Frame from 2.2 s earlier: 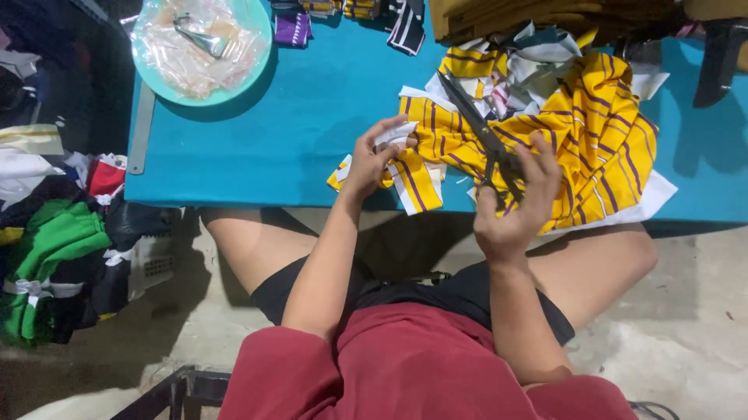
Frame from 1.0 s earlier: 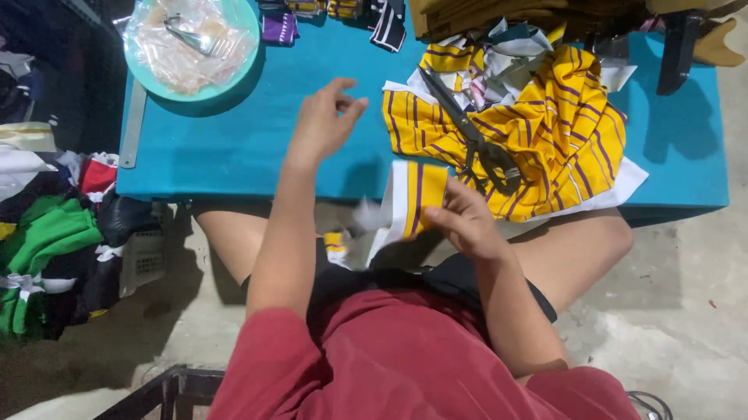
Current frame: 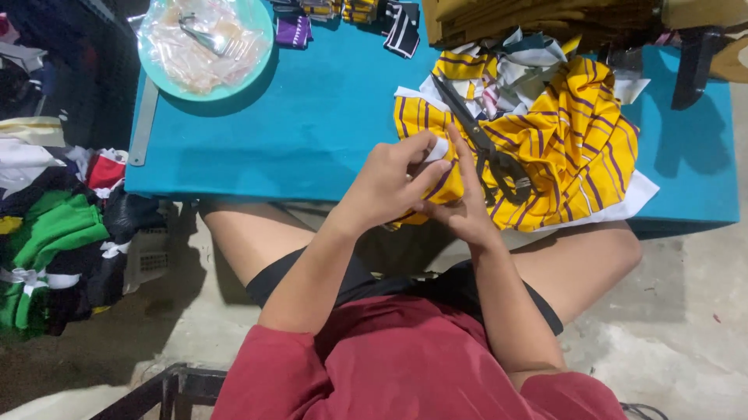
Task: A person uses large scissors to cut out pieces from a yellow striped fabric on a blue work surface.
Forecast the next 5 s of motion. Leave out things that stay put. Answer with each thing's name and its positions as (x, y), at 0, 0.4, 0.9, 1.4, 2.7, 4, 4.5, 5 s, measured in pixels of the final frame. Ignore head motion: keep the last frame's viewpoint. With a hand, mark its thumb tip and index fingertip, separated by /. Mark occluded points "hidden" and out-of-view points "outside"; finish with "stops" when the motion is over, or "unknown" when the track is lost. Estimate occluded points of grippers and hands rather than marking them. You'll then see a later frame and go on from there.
yellow striped fabric strip with white edge: (439, 175) (432, 177) (435, 183) (434, 168) (387, 130) (385, 148) (372, 139) (368, 138)
left hand: (444, 164)/(437, 163) (429, 183)/(438, 147) (430, 182)/(443, 182) (444, 127)/(458, 120) (348, 128)/(344, 112) (363, 165)/(390, 146) (447, 167)/(442, 164) (438, 152)/(440, 145)
right hand: (418, 198)/(453, 129) (414, 193)/(465, 121) (427, 181)/(447, 132) (407, 200)/(409, 201) (461, 157)/(468, 148) (436, 181)/(436, 178) (437, 163)/(437, 161) (442, 160)/(465, 151)

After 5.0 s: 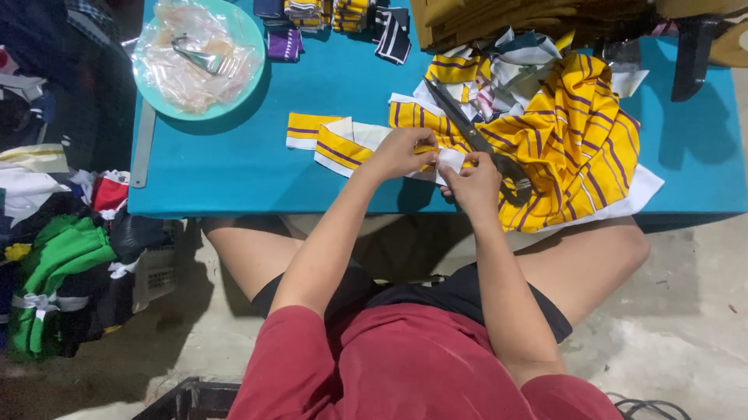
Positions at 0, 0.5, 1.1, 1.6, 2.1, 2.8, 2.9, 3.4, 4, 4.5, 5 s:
yellow striped fabric strip with white edge: (365, 147) (362, 147) (359, 149) (356, 147) (357, 148) (353, 148) (354, 147) (354, 147) (353, 148) (354, 147) (433, 146)
left hand: (436, 157)/(437, 150) (436, 157)/(437, 150) (443, 154)/(448, 145) (434, 141)/(446, 131) (438, 152)/(448, 134) (437, 157)/(444, 146) (438, 156)/(444, 145) (445, 150)/(445, 141) (447, 154)/(445, 145) (449, 158)/(448, 151) (373, 124)/(371, 115)
right hand: (440, 165)/(463, 154) (447, 160)/(454, 157) (445, 163)/(441, 156) (450, 157)/(448, 142) (448, 165)/(448, 145) (451, 171)/(446, 154) (451, 171)/(448, 152) (445, 166)/(446, 153) (441, 163)/(442, 152) (442, 166)/(441, 139) (518, 135)/(515, 136)

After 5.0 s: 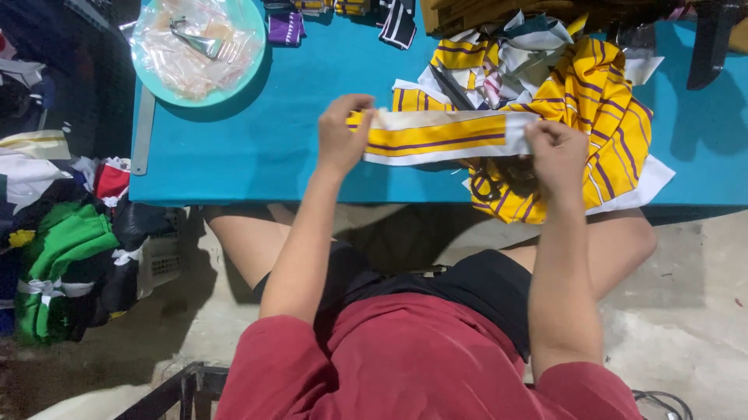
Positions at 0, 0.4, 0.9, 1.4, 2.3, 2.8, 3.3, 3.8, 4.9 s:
yellow striped fabric strip with white edge: (437, 135) (453, 136) (449, 135) (434, 140) (418, 131) (426, 131) (427, 131) (427, 133) (404, 143)
left hand: (376, 112)/(374, 103) (393, 121)/(392, 108) (357, 106)/(361, 96) (338, 154)/(330, 157) (306, 125)/(302, 120) (313, 118)/(306, 110) (308, 119)/(309, 117) (304, 117)/(307, 116) (360, 113)/(359, 106)
right hand: (526, 124)/(522, 125) (535, 126)/(536, 134) (539, 125)/(538, 129) (536, 126)/(534, 130) (541, 127)/(540, 137) (556, 123)/(548, 130) (557, 123)/(551, 130) (550, 123)/(546, 131) (481, 145)/(476, 158)

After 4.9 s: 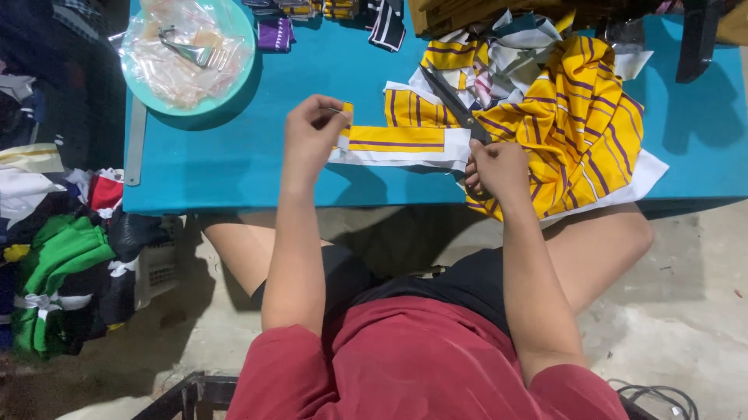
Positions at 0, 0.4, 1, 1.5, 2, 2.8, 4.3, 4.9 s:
yellow striped fabric strip with white edge: (395, 145) (386, 148) (382, 151) (383, 150) (385, 150) (397, 145) (425, 146) (449, 146)
left hand: (349, 116)/(348, 109) (437, 162)/(437, 149) (446, 146)/(448, 142) (449, 153)/(450, 147) (454, 158)/(457, 154) (429, 168)/(422, 170) (432, 137)/(437, 116) (418, 144)/(416, 140)
right hand: (472, 144)/(469, 158) (466, 156)/(468, 151) (468, 143)/(470, 144) (468, 137)/(463, 141) (471, 140)/(465, 142) (468, 139)/(469, 138) (471, 133)/(467, 136) (496, 133)/(488, 142)

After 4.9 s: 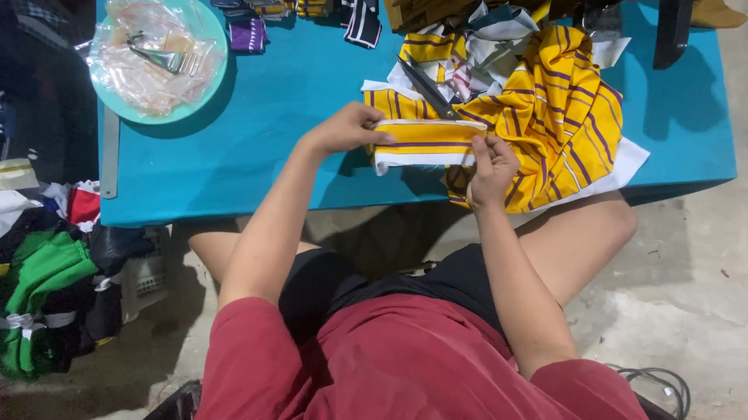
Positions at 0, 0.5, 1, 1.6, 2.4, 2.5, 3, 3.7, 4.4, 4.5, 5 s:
yellow striped fabric strip with white edge: (430, 142) (406, 144) (400, 150) (374, 157) (410, 169) (402, 161) (394, 160) (396, 159) (381, 167) (380, 163) (406, 172)
left hand: (399, 142)/(398, 137) (365, 143)/(348, 127) (378, 147)/(365, 133) (373, 137)/(365, 135) (415, 162)/(417, 134) (407, 155)/(407, 125) (374, 160)/(371, 153) (385, 158)/(381, 151) (385, 148)/(388, 157) (387, 153)/(385, 156) (402, 162)/(399, 161)
right hand: (476, 127)/(469, 137) (457, 129)/(454, 138) (433, 134)/(434, 135) (382, 154)/(380, 147) (404, 183)/(394, 155) (408, 184)/(397, 162) (415, 152)/(419, 151) (415, 157)/(420, 149) (381, 169)/(383, 163) (377, 177)/(378, 168) (405, 159)/(409, 151)

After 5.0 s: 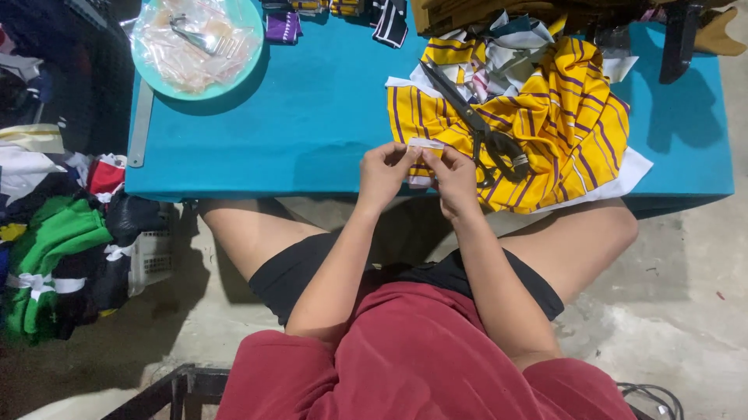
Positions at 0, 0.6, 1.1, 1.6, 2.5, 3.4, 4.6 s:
yellow striped fabric strip with white edge: (423, 161) (420, 182) (416, 163) (418, 156) (379, 117) (323, 16) (322, 22)
left hand: (421, 150)/(418, 150) (417, 165)/(419, 163) (408, 153)/(407, 146) (416, 149)/(410, 143) (379, 112)/(371, 107) (335, 94)/(333, 104) (335, 98)/(331, 110)
right hand: (423, 148)/(427, 142) (411, 177)/(412, 174) (413, 170)/(418, 158) (424, 146)/(425, 145) (386, 116)/(388, 114) (334, 12)/(336, 15) (333, 67)/(338, 36)

